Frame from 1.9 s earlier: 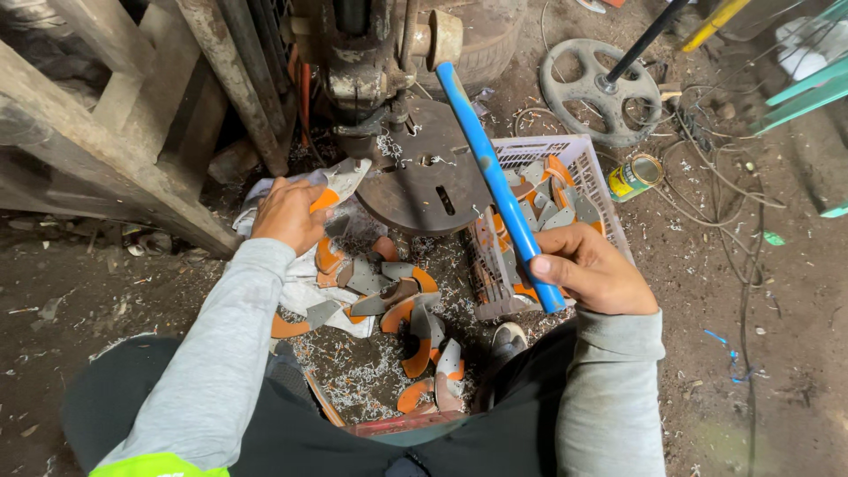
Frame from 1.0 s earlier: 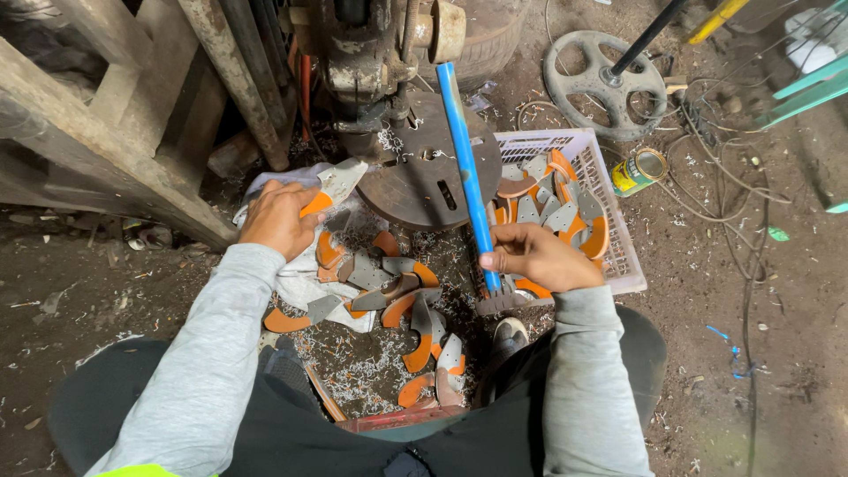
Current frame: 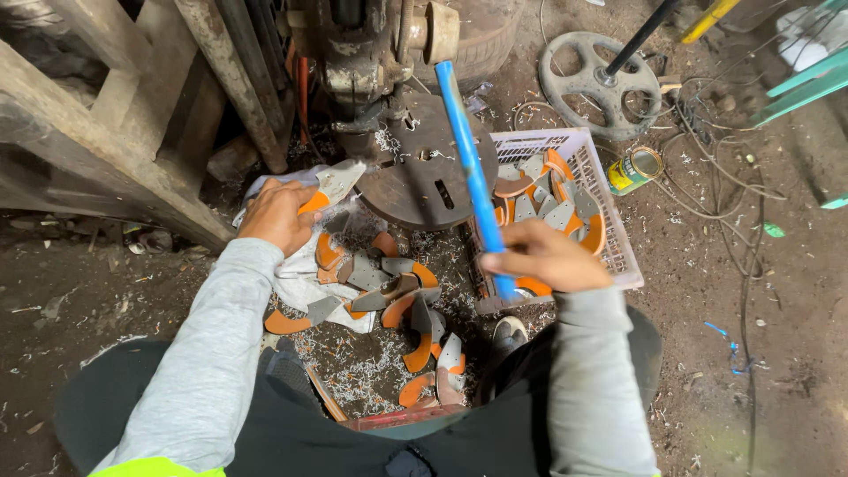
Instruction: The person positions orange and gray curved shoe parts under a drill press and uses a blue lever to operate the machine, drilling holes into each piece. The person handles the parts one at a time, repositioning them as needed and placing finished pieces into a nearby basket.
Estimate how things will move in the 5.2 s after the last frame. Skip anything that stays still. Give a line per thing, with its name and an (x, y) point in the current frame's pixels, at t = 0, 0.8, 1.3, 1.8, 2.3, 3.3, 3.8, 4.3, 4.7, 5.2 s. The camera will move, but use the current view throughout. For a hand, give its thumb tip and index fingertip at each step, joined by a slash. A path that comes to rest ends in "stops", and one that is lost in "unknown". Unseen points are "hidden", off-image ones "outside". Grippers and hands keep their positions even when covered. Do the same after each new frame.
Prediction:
blue drill press lever: (474, 179) (500, 169) (473, 178) (462, 171) (504, 159) (501, 166) (507, 166) (502, 161) (501, 166) (495, 163)
orange and gray curved shoe part: (329, 189) (335, 176) (338, 177) (342, 176) (351, 188) (371, 247) (371, 276) (370, 241) (364, 203) (305, 201)
left hand: (319, 216)/(315, 185) (329, 201)/(325, 175) (334, 199)/(327, 175) (334, 199)/(330, 176) (341, 224)/(343, 188) (362, 254)/(357, 215) (372, 236)/(361, 202) (357, 221)/(367, 240) (359, 197)/(363, 205) (296, 197)/(304, 204)
right hand: (483, 269)/(494, 276) (550, 247)/(521, 254) (495, 267)/(485, 260) (472, 258)/(472, 261) (555, 234)/(545, 258) (547, 230)/(530, 254) (553, 232)/(523, 248) (550, 227)/(516, 240) (545, 233)/(514, 240) (537, 234)/(510, 244)

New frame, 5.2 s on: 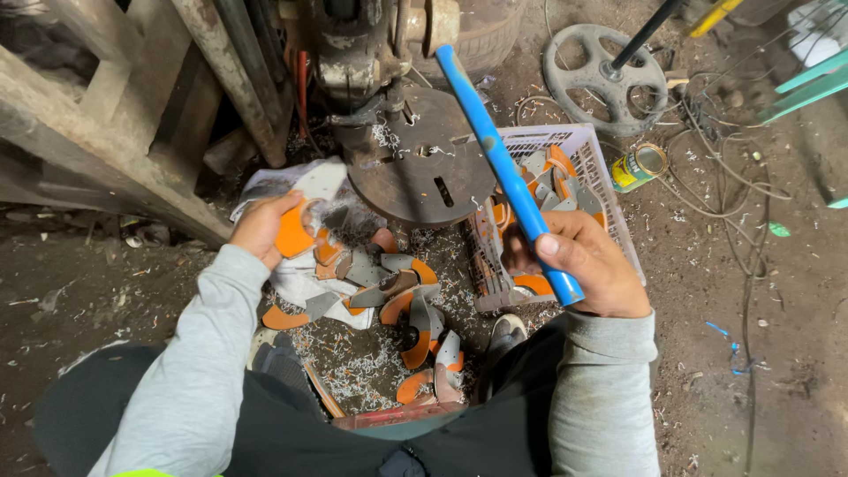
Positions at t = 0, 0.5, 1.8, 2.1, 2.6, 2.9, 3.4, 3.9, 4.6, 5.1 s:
blue drill press lever: (505, 170) (507, 170) (479, 181) (493, 181) (492, 183) (473, 177) (478, 183) (492, 182) (471, 181) (510, 164)
orange and gray curved shoe part: (306, 201) (336, 191) (347, 185) (342, 182) (338, 178) (339, 178) (339, 178) (323, 194) (319, 199) (320, 221)
left hand: (297, 197)/(305, 204) (335, 189)/(338, 190) (346, 179)/(351, 182) (340, 175)/(346, 178) (337, 170)/(341, 176) (337, 170)/(341, 176) (337, 170)/(339, 179) (324, 185)/(331, 188) (318, 192)/(325, 193) (327, 226)/(328, 212)
right hand: (548, 245)/(518, 253) (555, 245)/(519, 254) (492, 270)/(492, 277) (527, 271)/(529, 288) (522, 276)/(522, 286) (493, 272)/(491, 272) (488, 275)/(486, 282) (528, 275)/(511, 267) (483, 271)/(476, 269) (566, 235)/(549, 262)

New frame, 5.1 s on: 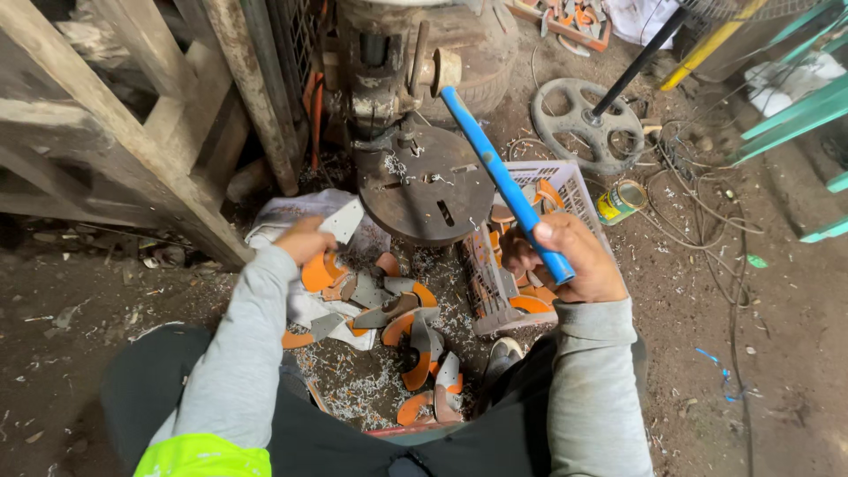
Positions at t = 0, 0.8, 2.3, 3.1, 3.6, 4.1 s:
blue drill press lever: (501, 179) (500, 178) (500, 187) (470, 191) stops
left hand: (337, 242)/(337, 231) (499, 258)/(491, 267) (360, 224)/(355, 201) stops
right hand: (549, 236)/(536, 261) (529, 240)/(507, 257) (532, 247)/(504, 253) (475, 263)/(471, 262) (473, 265)/(474, 274) (474, 266)/(474, 278)

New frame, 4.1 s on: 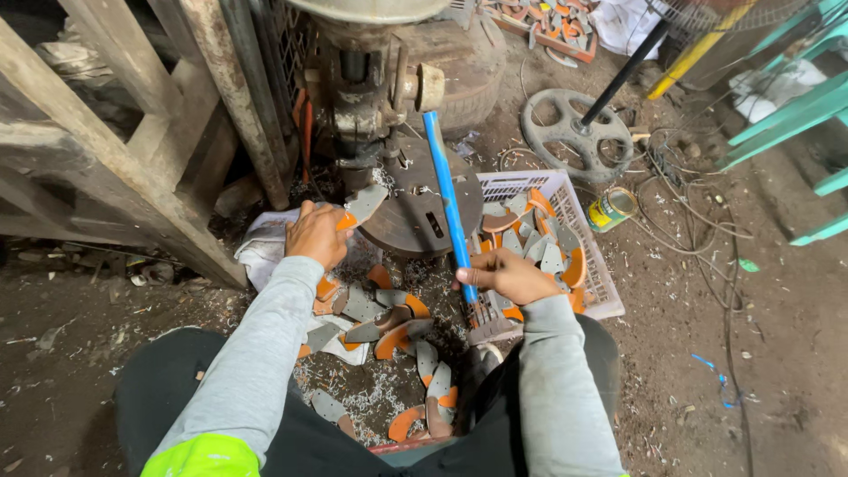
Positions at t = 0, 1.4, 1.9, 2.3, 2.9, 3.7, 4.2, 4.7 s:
blue drill press lever: (450, 205) (474, 208) (454, 210) (453, 207) (477, 204) (476, 202) (487, 194) (465, 212)
orange and gray curved shoe part: (356, 211) (345, 210) (345, 209) (346, 209) (343, 213) (335, 224) stops
left hand: (348, 237)/(344, 219) (341, 232)/(334, 213) (341, 231)/(333, 212) (341, 234)/(335, 213) (338, 237)/(331, 214) (329, 253)/(321, 226) stops
right hand: (462, 281)/(464, 292) (500, 276)/(492, 286) (470, 286)/(470, 288) (467, 288)/(470, 293) (509, 271)/(496, 284) (516, 264)/(495, 275) (542, 245)/(516, 263) (488, 283)/(477, 282)

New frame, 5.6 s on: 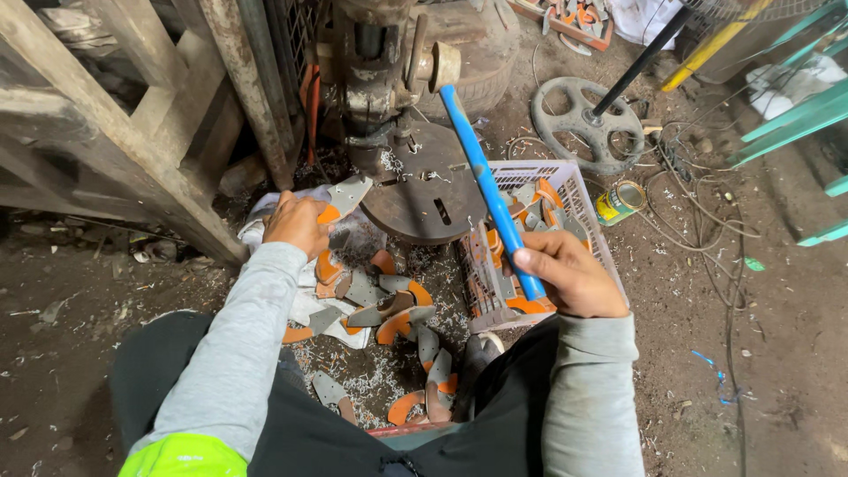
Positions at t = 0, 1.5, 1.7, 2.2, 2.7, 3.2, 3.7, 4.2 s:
blue drill press lever: (489, 189) (484, 192) (484, 190) (463, 193) (482, 192) (482, 194) (474, 199) (481, 192)
left hand: (331, 234)/(326, 211) (341, 200)/(347, 199) (341, 198)/(347, 198) (343, 198)/(349, 198) (339, 195)/(345, 197) stops
right hand: (517, 264)/(503, 270) (516, 260)/(497, 260) (517, 265)/(497, 263) (478, 271)/(470, 270) (511, 265)/(502, 275) (508, 270)/(504, 281) (488, 274)/(480, 279) (499, 269)/(497, 282)

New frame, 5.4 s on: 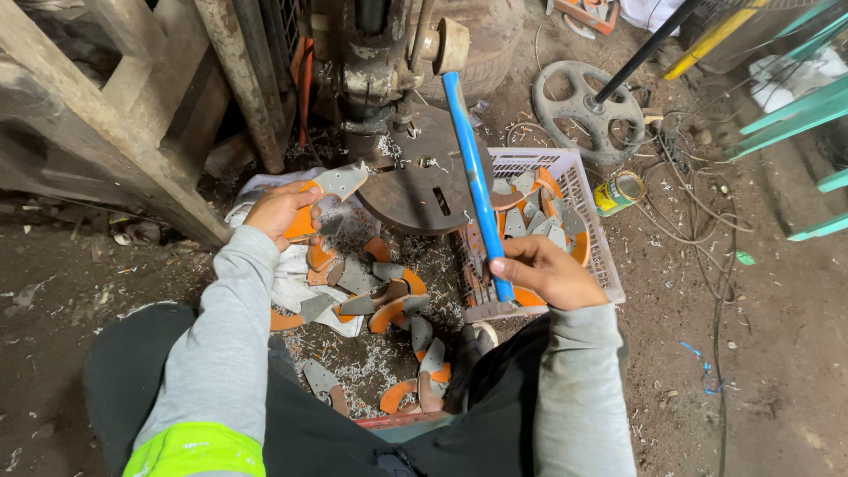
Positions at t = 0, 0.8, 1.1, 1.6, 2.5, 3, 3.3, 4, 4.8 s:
blue drill press lever: (477, 184) (502, 178) (500, 176) (502, 176) (507, 181) (507, 183) (506, 182) (504, 181) (472, 183)
orange and gray curved shoe part: (319, 193) (303, 242) (304, 245) (371, 338) (549, 189) stops
orange and gray curved shoe part with brown underside: (327, 386) (327, 386) (327, 386) (327, 386) (372, 329) (394, 301) (353, 255) (372, 195) (372, 181)
left hand: (318, 190)/(325, 189) (330, 223)/(310, 229) (325, 201)/(305, 245) (378, 328)/(383, 321) (354, 398)/(356, 390) (378, 316)/(381, 294) (318, 254)/(338, 237) (361, 221)/(354, 191) (359, 207)/(354, 179)
right hand: (495, 269)/(491, 279) (545, 251)/(522, 262) (540, 249)/(520, 263) (537, 252)/(516, 258) (543, 261)/(514, 260) (539, 259)/(516, 261) (538, 261)/(514, 262) (536, 256)/(512, 261) (485, 268)/(479, 264)

